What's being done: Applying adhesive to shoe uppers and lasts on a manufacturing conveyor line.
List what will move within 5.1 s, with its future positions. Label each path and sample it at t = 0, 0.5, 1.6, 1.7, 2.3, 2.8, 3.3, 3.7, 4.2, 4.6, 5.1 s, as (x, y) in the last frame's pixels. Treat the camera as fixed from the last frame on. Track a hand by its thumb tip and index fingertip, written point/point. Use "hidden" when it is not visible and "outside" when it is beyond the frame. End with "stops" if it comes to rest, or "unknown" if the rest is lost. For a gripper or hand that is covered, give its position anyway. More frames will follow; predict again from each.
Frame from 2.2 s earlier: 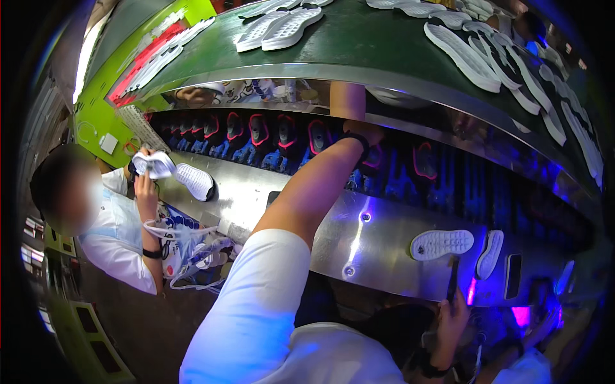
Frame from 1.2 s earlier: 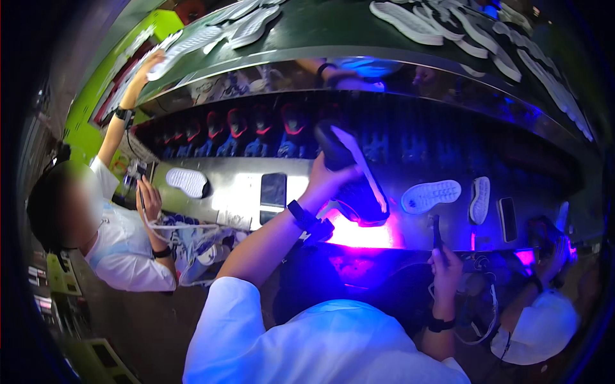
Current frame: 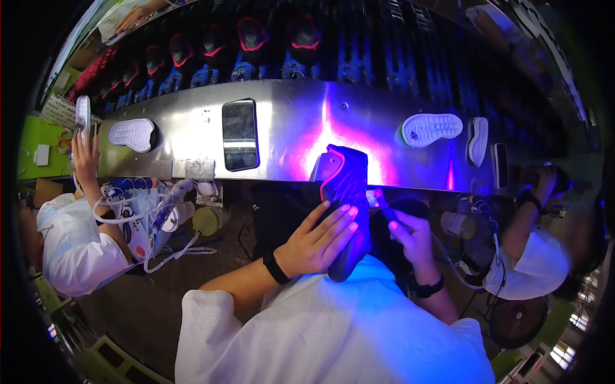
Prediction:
black shoe upper with red trim on a last: (345, 206) (354, 205) (408, 202) (414, 199) (420, 152) (400, 162) (413, 187) (418, 200) (416, 196) (397, 187) (412, 178)
adhesive brush with hose: (386, 209) (394, 233) (433, 248) (438, 243) (465, 189) (457, 158) (449, 179) (435, 189) (439, 219) (452, 230) (457, 226)
left hand: (341, 242)/(353, 222) (354, 241)/(367, 216) (418, 222)/(430, 178) (423, 216)/(434, 171) (433, 179)/(439, 117) (382, 205)/(391, 136) (415, 227)/(412, 177) (424, 204)/(415, 183) (423, 188)/(408, 166) (404, 180)/(387, 154) (426, 170)/(401, 143)
right hand: (389, 223)/(386, 209) (400, 250)/(394, 237) (432, 265)/(425, 251) (436, 264)/(433, 249) (464, 205)/(469, 190) (464, 175)/(460, 160) (457, 199)/(453, 182) (439, 207)/(440, 194) (449, 235)/(448, 218) (459, 248)/(459, 232) (464, 244)/(463, 228)

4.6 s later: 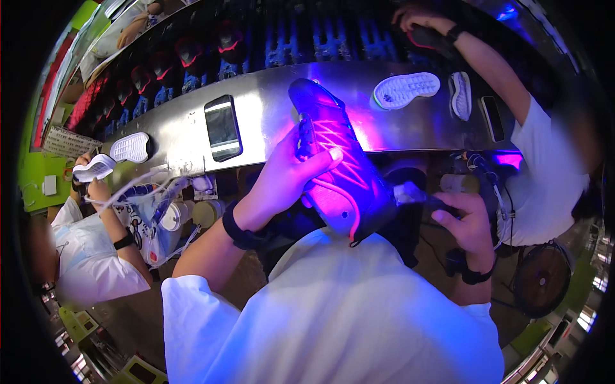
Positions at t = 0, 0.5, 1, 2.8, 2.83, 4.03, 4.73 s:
black shoe upper with red trim on a last: (338, 163) (354, 151) (357, 160) (372, 141) (373, 142) (323, 84) (385, 97)
adhesive brush with hose: (423, 200) (430, 195) (439, 173) (445, 171) (445, 172) (413, 150) (432, 88)
left hand: (337, 156)/(328, 130) (360, 141)/(341, 115) (332, 129)/(350, 157) (349, 116)/(360, 128) (350, 117)/(361, 129) (331, 119)/(306, 53) (387, 128)/(371, 75)
right hand: (432, 221)/(432, 202) (439, 216)/(438, 197) (449, 194)/(449, 171) (458, 189)/(459, 166) (458, 190)/(458, 167) (415, 166)/(416, 150) (441, 104)/(442, 89)

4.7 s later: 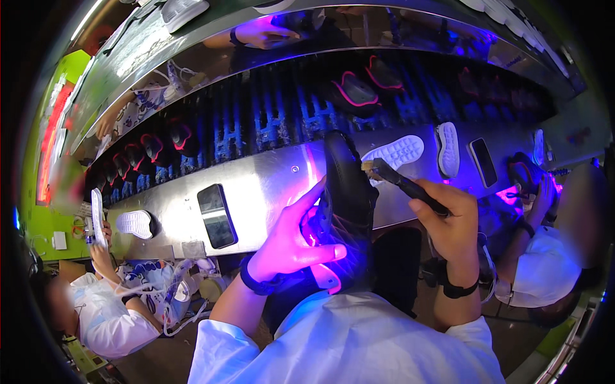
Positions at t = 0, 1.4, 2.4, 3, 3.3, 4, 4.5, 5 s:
black shoe upper with red trim on a last: (344, 211) (229, 124) (225, 116) stops
black shoe upper with red trim on a last: (356, 92) (356, 92) (321, 78) (290, 92) (276, 98) stops
black shoe upper with red trim on a last: (383, 74) (383, 74) (383, 74) (389, 79) (392, 81) (378, 221) (327, 259) (330, 246)
adhesive brush with hose: (402, 183) (425, 202) (436, 211) (418, 199) (424, 209) (424, 206) (406, 217) (368, 202)
left hand: (344, 252)/(330, 176) (239, 106)/(226, 102) (342, 72)/(322, 63) (310, 68)/(301, 63) (375, 54)/(366, 53) (324, 162)/(317, 150) (354, 274)/(336, 244) (341, 274)/(341, 258)
right hand: (413, 204)/(415, 183) (424, 222)/(424, 212) (430, 231)/(432, 217) (417, 216)/(420, 202) (420, 224)/(426, 209) (419, 222)/(420, 206) (406, 232)/(407, 214) (376, 210)/(374, 195)

